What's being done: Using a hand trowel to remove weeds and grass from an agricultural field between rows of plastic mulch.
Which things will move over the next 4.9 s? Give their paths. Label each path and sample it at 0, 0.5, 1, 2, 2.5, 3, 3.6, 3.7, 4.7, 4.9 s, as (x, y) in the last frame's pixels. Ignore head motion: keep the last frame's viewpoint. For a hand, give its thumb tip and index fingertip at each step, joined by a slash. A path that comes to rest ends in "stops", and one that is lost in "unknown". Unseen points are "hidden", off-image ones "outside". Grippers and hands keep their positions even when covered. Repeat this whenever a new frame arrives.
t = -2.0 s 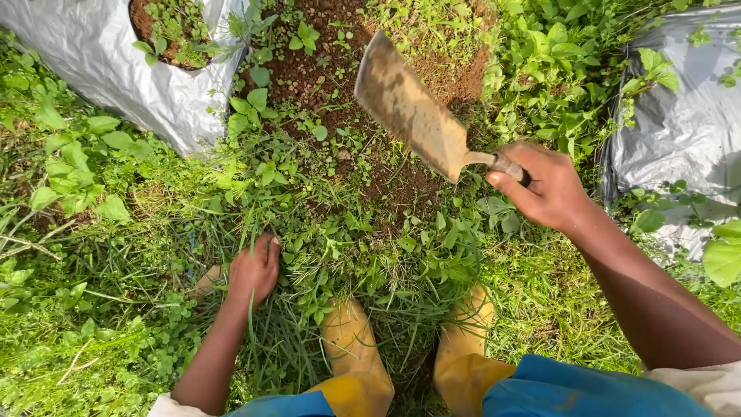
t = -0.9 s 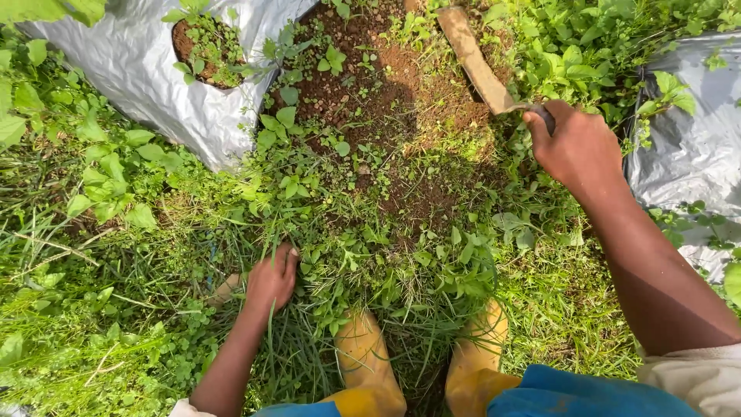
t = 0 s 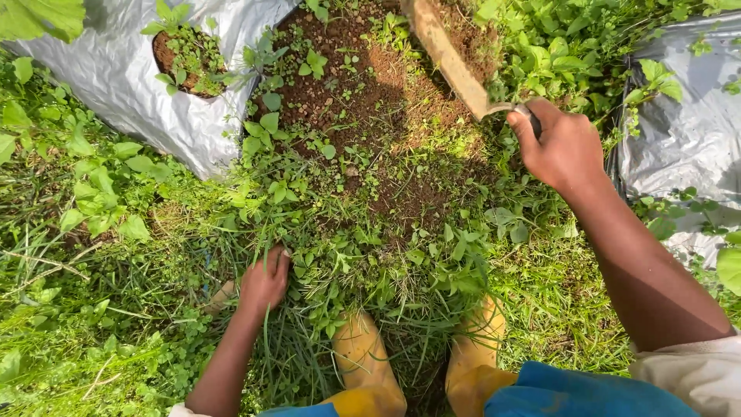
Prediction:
metal hand trowel with wooden handle: (465, 83) (488, 73) (513, 60) (496, 99) (513, 76) (510, 47) (505, 56) (511, 47) (509, 69) (508, 79)
left hand: (285, 253)/(283, 250) (285, 251)/(286, 255) (288, 255)/(289, 257) (289, 259)/(290, 261) (287, 260)/(290, 264) (284, 260)/(287, 263) (285, 260)/(286, 259) (286, 260)/(285, 268) stops
right hand: (513, 114)/(526, 129) (514, 112)/(524, 131) (530, 107)/(529, 127) (514, 134)/(497, 162) (538, 112)/(517, 140) (548, 55)/(573, 97) (541, 63)/(563, 105) (545, 61)/(553, 107) (536, 96)/(523, 138) (531, 105)/(521, 146)

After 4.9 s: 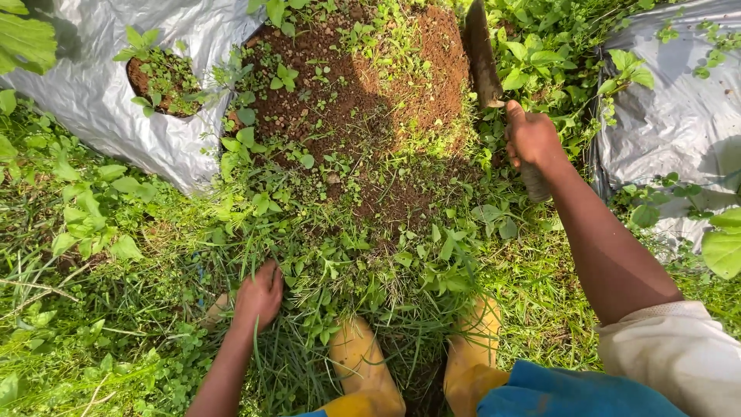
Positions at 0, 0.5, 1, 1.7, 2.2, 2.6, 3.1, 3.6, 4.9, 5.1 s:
metal hand trowel with wooden handle: (486, 79) (486, 83) (477, 91) (475, 124) (488, 127) (480, 136) (489, 151) (572, 158) (573, 179) (594, 176)
right hand: (511, 104)/(504, 144) (514, 117)/(497, 147) (498, 123)/(492, 153) (496, 157)/(479, 184) (505, 169)/(488, 191) (495, 176)/(483, 194) (506, 191)/(487, 210) (521, 215)/(531, 221) (554, 219)/(533, 234) (570, 216)/(548, 227)

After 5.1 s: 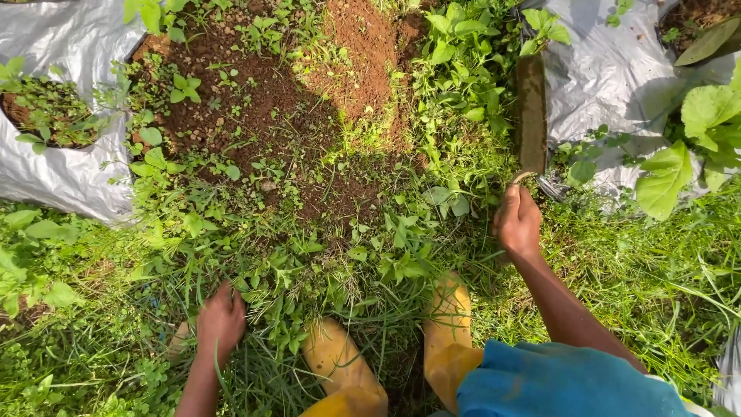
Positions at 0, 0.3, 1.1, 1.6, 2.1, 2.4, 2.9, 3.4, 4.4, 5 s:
metal hand trowel with wooden handle: (531, 144) (534, 141) (529, 111) (512, 123) (504, 136) (527, 157) (520, 178) (514, 142) (504, 92) (508, 66)
right hand: (515, 187)/(498, 201) (514, 188)/(504, 201) (510, 154)/(500, 172) (498, 163)/(490, 188) (494, 178)/(487, 201) (510, 201)/(502, 216) (517, 219)/(510, 243) (499, 189)/(493, 204) (490, 125)/(485, 150) (494, 105)/(484, 128)

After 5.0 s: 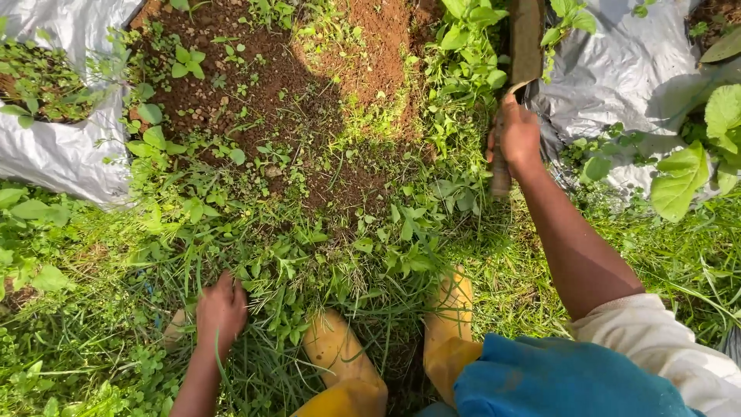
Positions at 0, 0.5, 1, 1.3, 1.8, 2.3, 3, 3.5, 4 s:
metal hand trowel with wooden handle: (526, 58) (503, 65) (520, 54) (504, 60) (512, 62) (510, 69) (493, 71) (432, 98) (457, 74)
right hand: (508, 98)/(496, 122) (489, 101)/(481, 122) (500, 88)/(487, 117) (492, 106)/(479, 122) (499, 95)/(483, 115) (505, 101)/(490, 121) (461, 134)/(475, 145) (477, 151)/(469, 167) (485, 115)/(482, 150)

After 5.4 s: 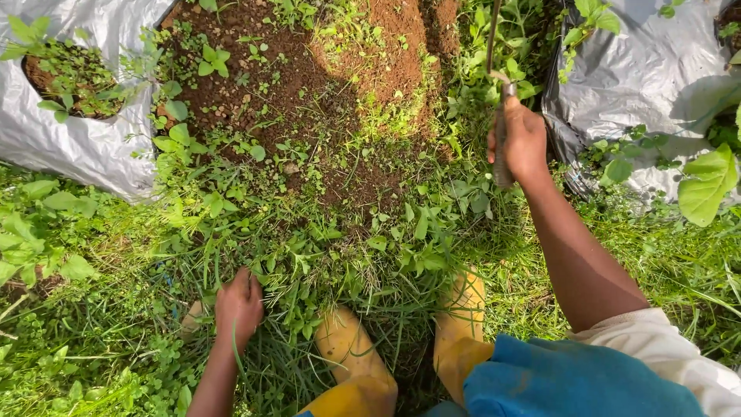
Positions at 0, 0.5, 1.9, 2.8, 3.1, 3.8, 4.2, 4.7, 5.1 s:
metal hand trowel with wooden handle: (491, 56) (443, 77) (409, 157) (420, 147) (448, 124) (443, 132) (394, 182) (416, 149) (411, 150)
left hand: (252, 278)/(257, 285) (251, 280)/(257, 285) (281, 290)/(281, 301) (249, 283)/(254, 300) (254, 286)/(258, 303) (265, 290)/(268, 303) stops
right hand: (514, 100)/(494, 128) (477, 120)/(465, 144) (458, 196)/(465, 212) (459, 193)/(463, 214) (474, 177)/(464, 200) (471, 185)/(460, 204) (435, 236)/(445, 235) (449, 195)/(446, 213) (445, 200)/(440, 213)

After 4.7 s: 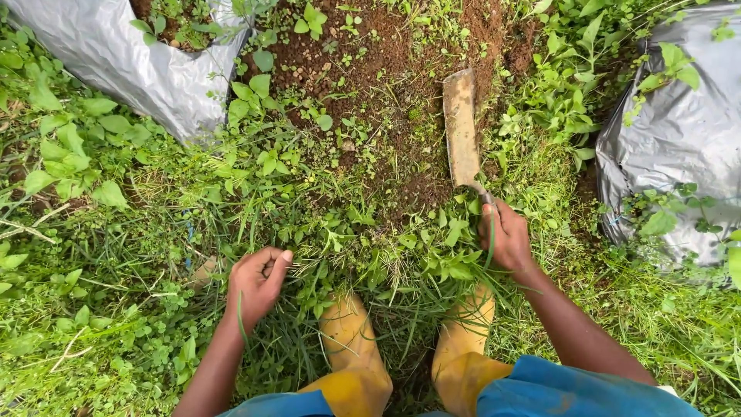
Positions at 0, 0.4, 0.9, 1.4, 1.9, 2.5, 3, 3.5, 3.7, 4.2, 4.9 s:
metal hand trowel with wooden handle: (463, 153) (458, 154) (470, 113) (460, 62) (458, 63) (446, 76) (445, 90) (421, 115) (419, 137) (395, 132) (359, 183)
left hand: (288, 256)/(289, 271) (287, 257)/(287, 271) (289, 255)/(289, 270) (286, 255)/(286, 271) (285, 254)/(286, 267) (295, 269)/(301, 263) (297, 270)/(301, 268) (298, 268)/(302, 261) (297, 268)/(305, 261) (243, 201)/(236, 176) (235, 176)/(233, 191)
right hand: (486, 206)/(478, 222) (481, 209)/(471, 222) (495, 182)/(498, 183) (518, 92)/(523, 109) (508, 90)/(522, 110) (504, 107)/(518, 120) (492, 138)/(509, 148) (464, 173)/(475, 161) (448, 204)/(444, 203) (425, 202)/(424, 191) (394, 245)/(400, 221)

